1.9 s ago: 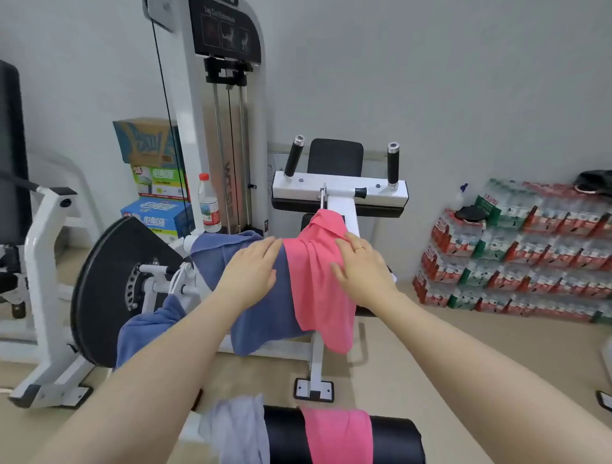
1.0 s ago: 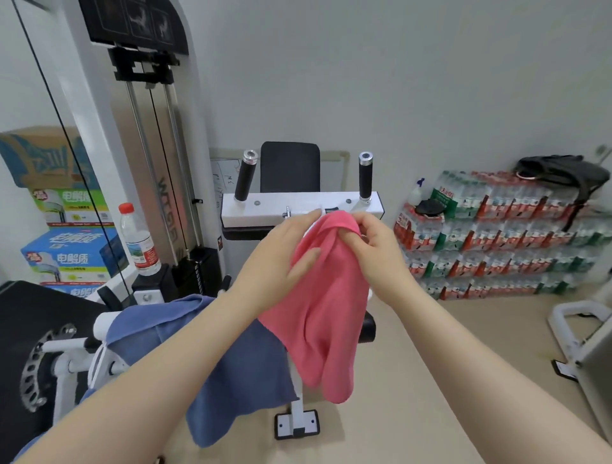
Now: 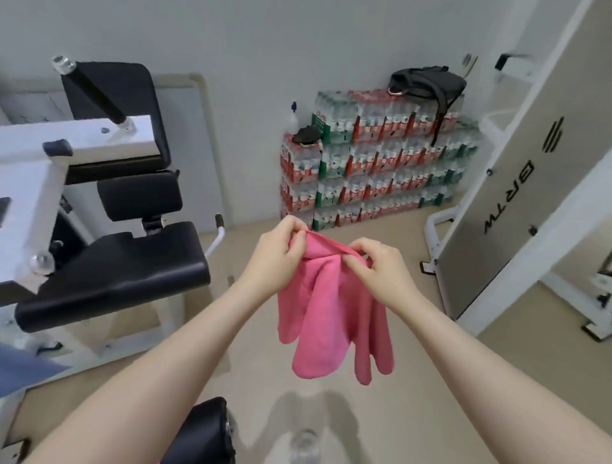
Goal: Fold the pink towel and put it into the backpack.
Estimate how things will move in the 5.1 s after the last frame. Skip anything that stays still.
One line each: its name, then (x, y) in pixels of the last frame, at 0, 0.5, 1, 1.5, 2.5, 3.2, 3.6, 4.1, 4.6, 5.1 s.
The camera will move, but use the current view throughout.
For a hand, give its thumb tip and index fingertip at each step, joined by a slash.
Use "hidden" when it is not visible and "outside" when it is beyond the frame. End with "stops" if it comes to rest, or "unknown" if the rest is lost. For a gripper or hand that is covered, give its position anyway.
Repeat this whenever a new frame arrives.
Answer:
pink towel: (331, 304) (357, 194) (378, 145) (392, 110) (360, 96) (363, 102) (355, 95) (353, 101) (354, 108) (357, 95)
left hand: (301, 229)/(308, 236) (356, 153)/(354, 153) (376, 113)/(376, 116) (371, 85)/(374, 86) (341, 76)/(335, 74) (349, 99)/(340, 98) (329, 79)/(329, 81) (339, 86)/(339, 86) (369, 91)/(362, 90) (375, 88)/(362, 88)
right hand: (345, 256)/(342, 255) (377, 165)/(376, 167) (399, 119)/(397, 123) (400, 97)/(398, 101) (364, 68)/(364, 68) (349, 97)/(346, 98) (335, 76)/(333, 79) (354, 85)/(351, 86) (372, 95)/(370, 94) (372, 80)/(375, 77)

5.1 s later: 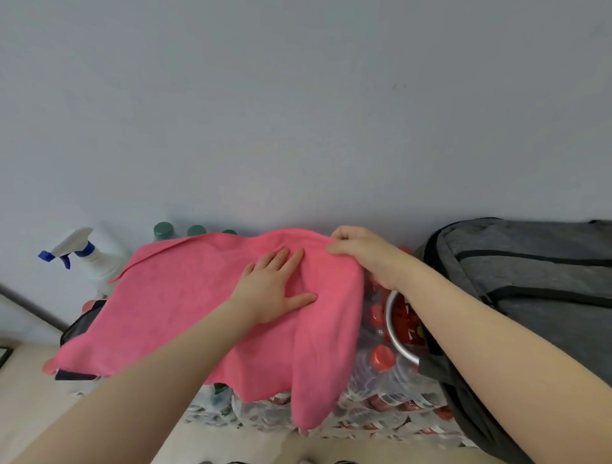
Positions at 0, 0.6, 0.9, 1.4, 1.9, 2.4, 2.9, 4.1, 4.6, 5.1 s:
pink towel: (229, 301) (236, 315) (239, 323) (212, 316) (194, 319) (137, 324) (139, 325) outside (180, 408) (228, 318)
left hand: (313, 298)/(302, 245) (303, 285)/(292, 248) (226, 263)/(221, 254) (126, 269)/(128, 259) (125, 268)/(135, 264) (121, 231)/(134, 242) (117, 233)/(127, 251) outside (44, 321)/(61, 325) (149, 215)/(160, 223)
right hand: (322, 252)/(329, 251) (347, 251)/(349, 245) (245, 246)/(246, 234) (154, 272)/(150, 267) (157, 286)/(150, 281) (109, 236)/(108, 238) (109, 234)/(132, 236) outside (308, 354)/(321, 343) (319, 244)/(326, 252)

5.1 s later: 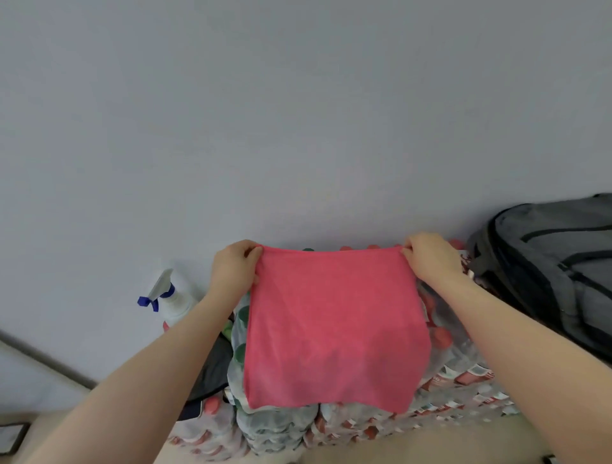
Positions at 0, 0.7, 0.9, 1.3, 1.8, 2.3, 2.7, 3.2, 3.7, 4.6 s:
pink towel: (335, 325) (330, 314) (330, 317) (331, 317) (331, 323) (341, 338) (351, 361) (361, 359) (347, 319) (340, 308)
left hand: (255, 245)/(263, 250) (245, 260)/(243, 251) (230, 297)/(237, 301) (240, 384)/(243, 379) (253, 377)/(252, 365) (254, 403)/(247, 409) outside/(276, 441) (275, 420)/(277, 420) (275, 282)/(281, 298) (264, 260)/(264, 265)
right hand: (404, 246)/(408, 253) (389, 258)/(389, 238) (403, 283)/(401, 266) (421, 362)/(423, 353) (410, 363)/(404, 354) (437, 409)/(441, 377) outside/(451, 435) (482, 409)/(481, 403) (431, 283)/(426, 287) (396, 260)/(402, 266)

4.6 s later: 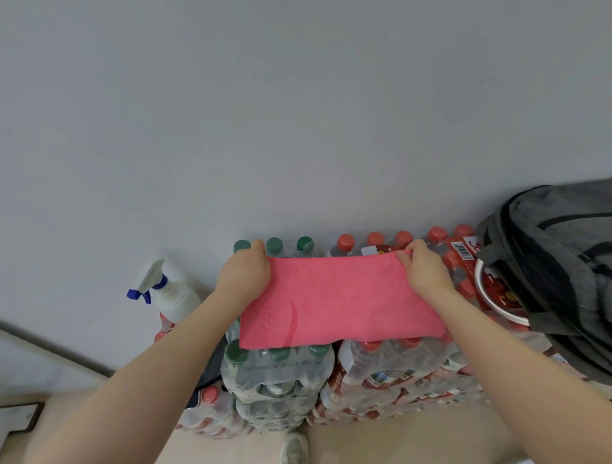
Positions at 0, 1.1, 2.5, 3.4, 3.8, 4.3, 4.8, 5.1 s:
pink towel: (339, 299) (342, 298) (360, 293) (353, 292) (341, 292) (338, 292) (373, 289) (381, 291)
left hand: (257, 252)/(258, 257) (346, 300)/(334, 248) (387, 264)/(381, 255) (355, 277)/(345, 251) (330, 266)/(316, 257) (317, 282)/(304, 281) (384, 246)/(373, 246) (385, 259)/(391, 264)
right hand: (399, 249)/(406, 256) (400, 268)/(419, 261) (410, 257)/(394, 246) (374, 274)/(373, 238) (366, 274)/(360, 245) (361, 287)/(359, 248) (386, 269)/(369, 267) (396, 266)/(399, 266)

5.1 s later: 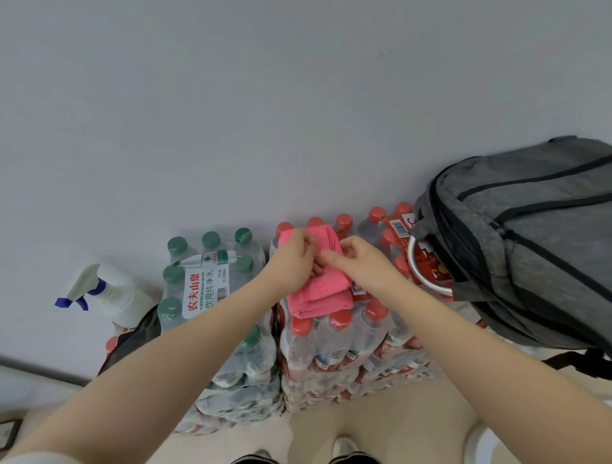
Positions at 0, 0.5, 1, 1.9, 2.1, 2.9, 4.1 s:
pink towel: (318, 276) (317, 271) (311, 269) (315, 279) (336, 281) (416, 241) (381, 259)
gray backpack: (524, 239) (524, 239) (524, 239) (524, 239) (524, 239) (524, 239) outside
left hand: (312, 243)/(317, 248) (333, 306)/(314, 237) (303, 320)/(309, 247) (318, 260)/(317, 230) (342, 261)/(343, 232) (416, 195)/(413, 202) (510, 176)/(508, 176)
right hand: (320, 249)/(330, 249) (330, 280)/(338, 238) (311, 265)/(316, 235) (342, 239)/(336, 242) (362, 253)/(358, 248) (464, 254)/(481, 209) (521, 272)/(537, 237)

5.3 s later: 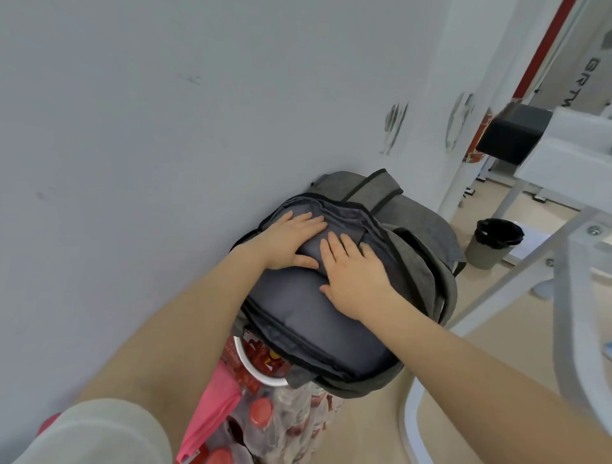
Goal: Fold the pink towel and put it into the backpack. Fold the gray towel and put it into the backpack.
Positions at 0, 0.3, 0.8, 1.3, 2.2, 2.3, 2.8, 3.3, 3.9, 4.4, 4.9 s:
pink towel: (210, 407) (210, 407) (191, 395) (214, 316) (319, 260) (319, 260) (305, 260) (297, 239) (282, 256) (282, 256) hidden
gray backpack: (349, 277) (354, 272) (354, 275) (359, 269) (350, 276) (350, 278) (348, 277) (349, 275) (355, 275) (367, 269) (367, 269)
left hand: (319, 261)/(325, 220) (252, 282)/(261, 255) (190, 358)/(139, 363) (199, 288)/(207, 288) (343, 290)/(334, 250) (338, 304)/(337, 263) (313, 296)/(322, 256) (318, 250)/(316, 228) (261, 293)/(265, 267) (158, 343)/(164, 310) unknown
right hand: (319, 281)/(323, 233) (320, 270)/(308, 234) (313, 271)/(290, 239) (320, 261)/(290, 222) (344, 212)/(318, 188) (342, 215)/(318, 190) (340, 218)/(316, 190) (337, 225)/(319, 189) (295, 262)/(302, 217) (178, 328)/(174, 311) unknown

